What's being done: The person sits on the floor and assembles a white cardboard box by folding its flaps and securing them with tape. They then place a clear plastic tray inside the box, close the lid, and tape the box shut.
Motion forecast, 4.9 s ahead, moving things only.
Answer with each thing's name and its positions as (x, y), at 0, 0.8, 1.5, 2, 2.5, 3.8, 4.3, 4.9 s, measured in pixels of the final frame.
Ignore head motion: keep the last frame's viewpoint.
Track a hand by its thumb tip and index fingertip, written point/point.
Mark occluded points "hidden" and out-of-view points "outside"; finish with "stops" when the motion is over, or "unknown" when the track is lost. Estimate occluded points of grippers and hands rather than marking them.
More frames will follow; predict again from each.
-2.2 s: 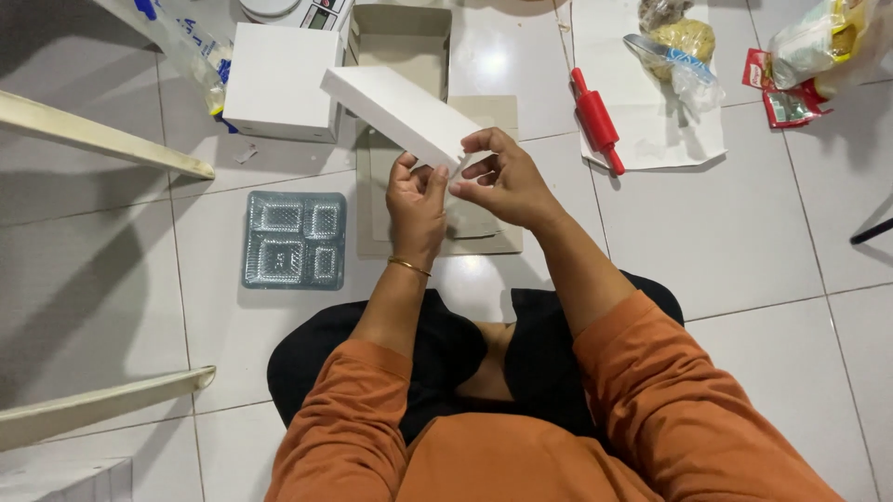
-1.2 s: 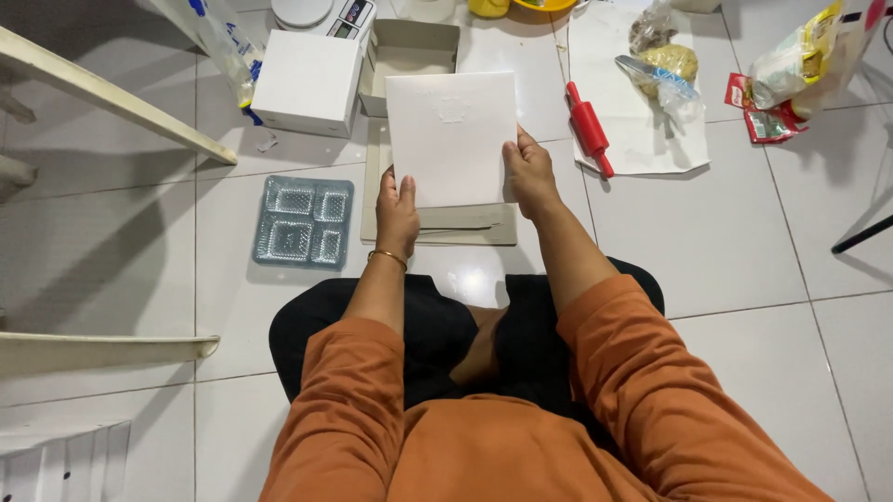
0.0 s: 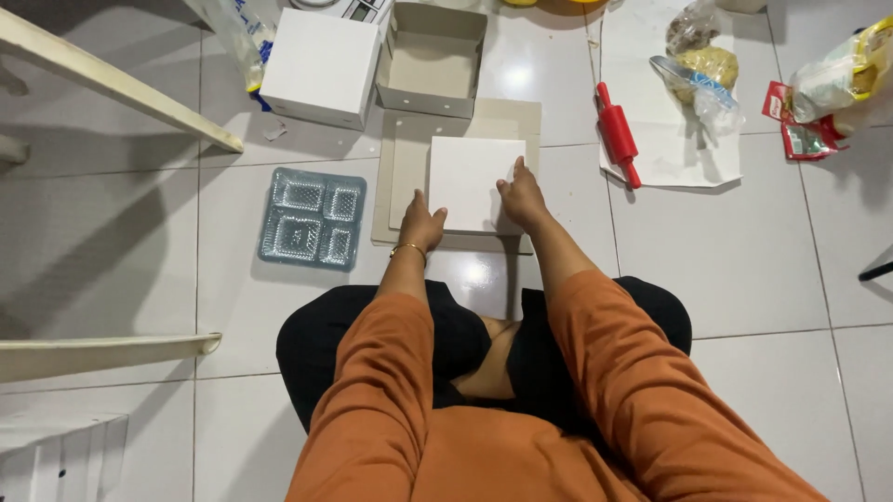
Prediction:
cardboard box base with vent holes: (433, 61) (433, 61) (433, 61) (433, 61) (433, 61) (433, 61) (433, 61) (420, 77)
stack of plastic compartment trays: (313, 218) (301, 217) (348, 172) (348, 174) (350, 178) (334, 199) stops
single clear plastic tray: hidden hidden hidden hidden hidden (468, 117) (495, 102) (515, 77)
left hand: (443, 210)/(417, 192) (346, 196)/(339, 198) (403, 166)/(394, 168) (406, 177)/(396, 175) (392, 185)/(399, 184) (432, 147)/(394, 123) (414, 119)/(414, 123) (439, 145)/(446, 141)
right hand: (501, 184)/(521, 162) (360, 189)/(368, 167) (395, 183)/(413, 175) (398, 197)/(403, 180) (401, 190)/(402, 187) (508, 155)/(503, 150) (535, 134)/(542, 124) (547, 119)/(540, 120)

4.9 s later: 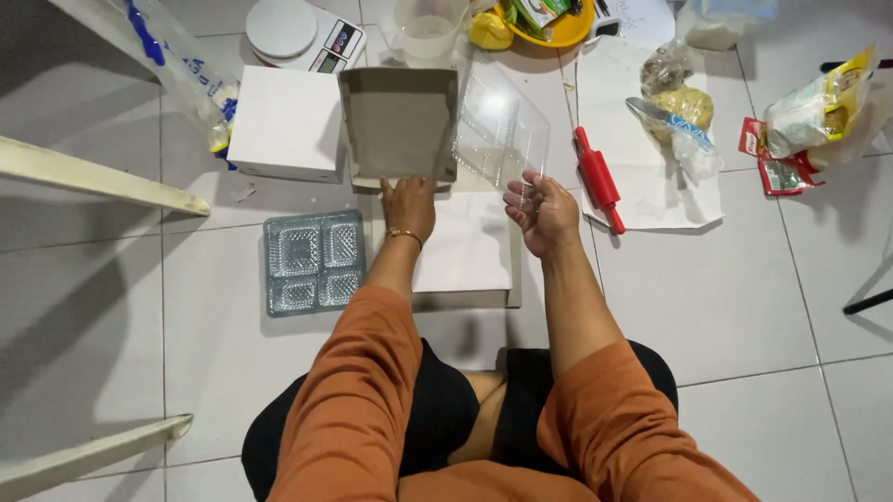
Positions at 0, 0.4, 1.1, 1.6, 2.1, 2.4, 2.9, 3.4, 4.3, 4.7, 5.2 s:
white box lid: (463, 244) (463, 244) (463, 244) (463, 244) (463, 244) (463, 244) (463, 244) (471, 242) (476, 262) (530, 179) (471, 185)
cardboard box base with vent holes: (399, 128) (397, 123) (435, 197) (435, 205) (435, 203) (443, 202) (445, 202) (376, 170) (426, 189) (380, 175) (426, 244)
single clear plastic tray: (500, 132) (511, 131) (455, 185) (438, 211) (436, 212) (438, 210) (441, 212) (374, 179) (423, 197) (378, 185) hidden
left hand: (423, 195)/(430, 190) (390, 193)/(396, 185) (447, 281)/(446, 252) (416, 244)/(387, 235) (417, 239)/(390, 230) (422, 242)/(392, 230) (426, 266)/(397, 229) (374, 237)/(342, 222) (398, 244)/(395, 237) (367, 236)/(327, 210) (394, 224)/(380, 221)
right hand: (535, 175)/(528, 175) (541, 180)/(534, 175) (502, 196)/(502, 187) (490, 219)/(498, 202) (464, 227)/(473, 203) (456, 242)/(457, 229) (430, 256)/(445, 236) (444, 326)/(438, 266) (483, 238)/(498, 223) (564, 184)/(583, 155) (525, 187)/(531, 166)

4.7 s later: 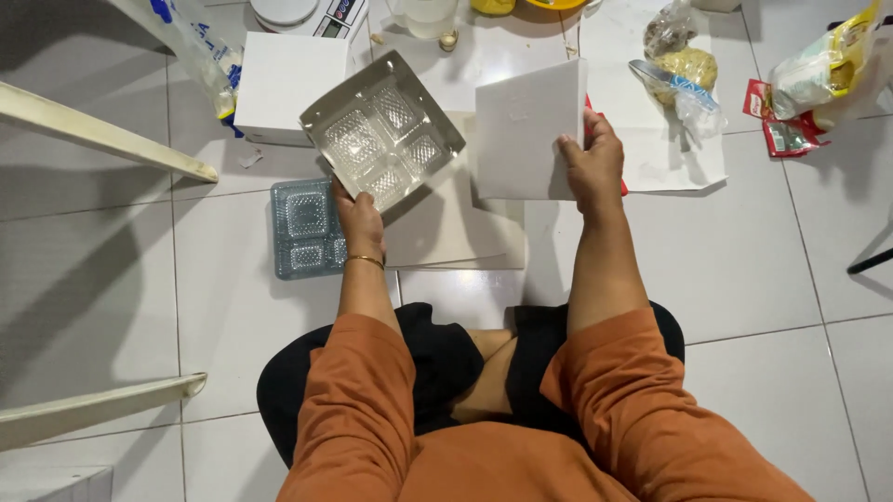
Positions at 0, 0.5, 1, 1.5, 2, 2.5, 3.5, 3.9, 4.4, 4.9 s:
white box lid: (530, 132) (474, 140) (455, 158) (444, 163) (453, 163) (450, 163) (447, 151) (447, 154) (445, 163) (449, 188)
cardboard box base with vent holes: (382, 132) (429, 202) (446, 222) (443, 225) (451, 224) (450, 224) (455, 222) (442, 111) (436, 121) (460, 143)
left hand: (371, 192)/(331, 168) (397, 180)/(383, 181) (414, 193)/(399, 192) (408, 199)/(395, 197) (419, 208)/(398, 196) (421, 209)/(403, 196) (402, 151)/(378, 135) (396, 145)/(384, 130) (384, 142)/(381, 135) (403, 153)/(400, 167)
right hand: (564, 135)/(583, 106) (526, 143)/(532, 123) (501, 166)/(518, 146) (502, 169)/(504, 149) (510, 172)/(516, 155) (510, 172)/(511, 156) (512, 171)/(512, 152) (511, 173)/(508, 153) (507, 174)/(502, 156) (480, 171)/(494, 167)

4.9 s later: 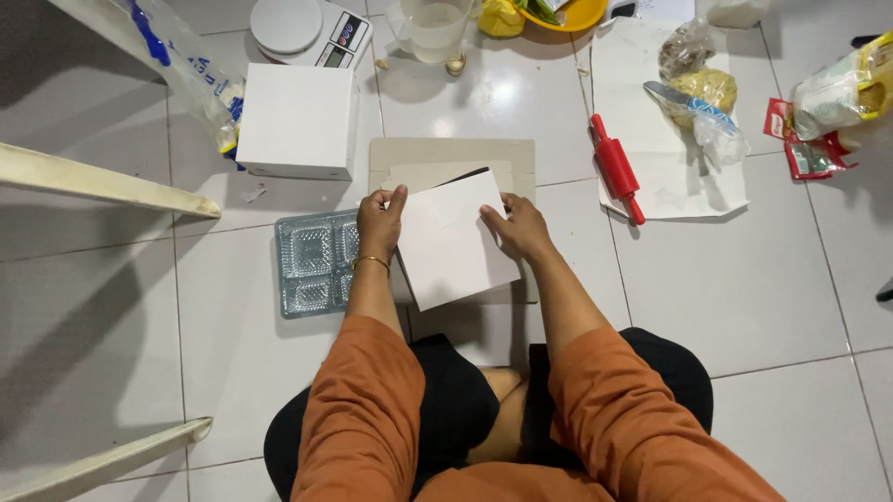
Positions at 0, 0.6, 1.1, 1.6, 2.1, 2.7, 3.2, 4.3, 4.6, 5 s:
white box lid: (453, 240) (454, 266) (456, 267) (456, 266) (451, 262) (463, 256) (466, 255) (464, 253) (458, 249) (454, 224)
cardboard box base with vent holes: (463, 176) hidden hidden hidden (401, 289) (413, 279) (415, 278) (413, 274) (408, 277) (455, 279)
left hand: (406, 187)/(402, 199) (437, 203)/(421, 215) (467, 204)/(456, 208) (460, 199)/(453, 195) (402, 211)/(398, 212) (400, 216)/(405, 204) (405, 212)/(407, 203) (400, 212)/(397, 204) (416, 217)/(409, 227) (408, 236)/(404, 233)
right hand: (485, 206)/(499, 199) (479, 213)/(491, 201) (481, 213)/(487, 206) (478, 205)/(485, 202) (463, 208)/(475, 182) (387, 235)/(412, 203) (394, 231)/(406, 202) (393, 225)/(410, 197) (437, 199)/(455, 168) (512, 227)/(519, 221)

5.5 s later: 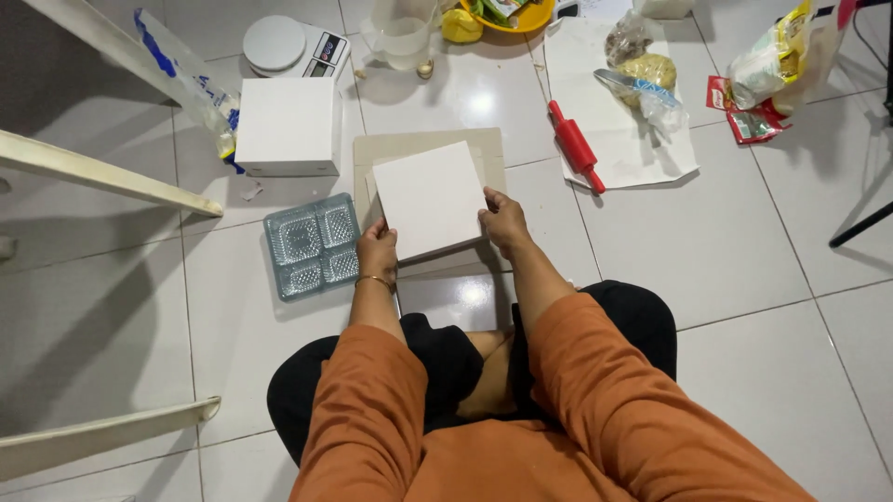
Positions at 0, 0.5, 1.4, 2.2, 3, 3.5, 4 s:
white box lid: (431, 199) (427, 193) (426, 193) (420, 191) (414, 189) (414, 175) (377, 117)
cardboard box base with vent holes: (444, 252) (441, 241) (441, 241) (432, 246) (425, 245) (416, 235) (374, 179)
left hand: (397, 227)/(382, 219) (400, 237)/(392, 240) (400, 238)/(398, 249) (387, 235)/(373, 243) (371, 235)/(365, 243) (428, 252)/(402, 235) (404, 222)/(383, 209)
right hand: (482, 213)/(489, 192) (482, 219)/(489, 216) (482, 222)/(485, 220) (473, 218)/(484, 217) (465, 219)/(478, 213) (467, 211)/(476, 207) (424, 163)/(431, 162)

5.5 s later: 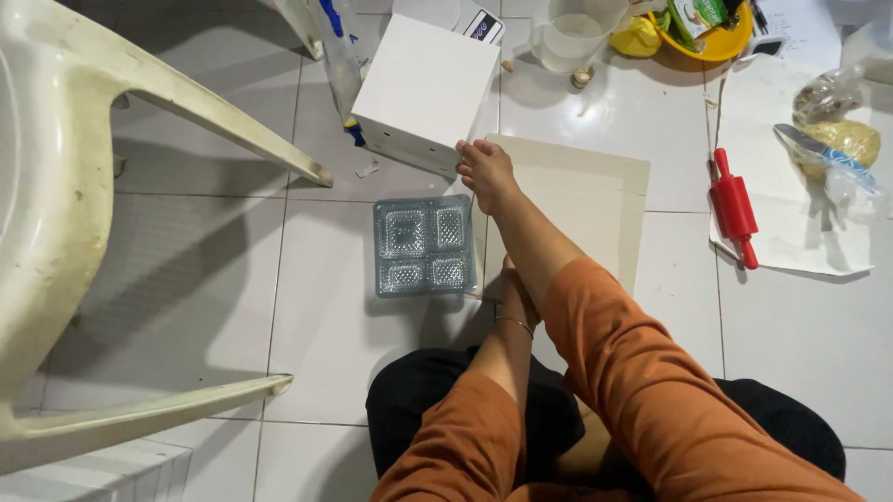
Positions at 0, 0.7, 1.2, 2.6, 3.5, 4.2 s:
large flat cardboard sheet: (575, 158) (575, 158) (545, 136) (585, 150) stops
left hand: (517, 243)/(516, 234) (539, 302)/(556, 266) (555, 290)/(561, 261) (523, 272)/(516, 272) (543, 298)/(554, 272) (532, 298)/(522, 258)
right hand: (459, 140)/(475, 144) (573, 291)/(567, 272) (577, 283)/(573, 272) (589, 275)/(592, 274) (550, 308)/(555, 266) (574, 294)/(596, 264)

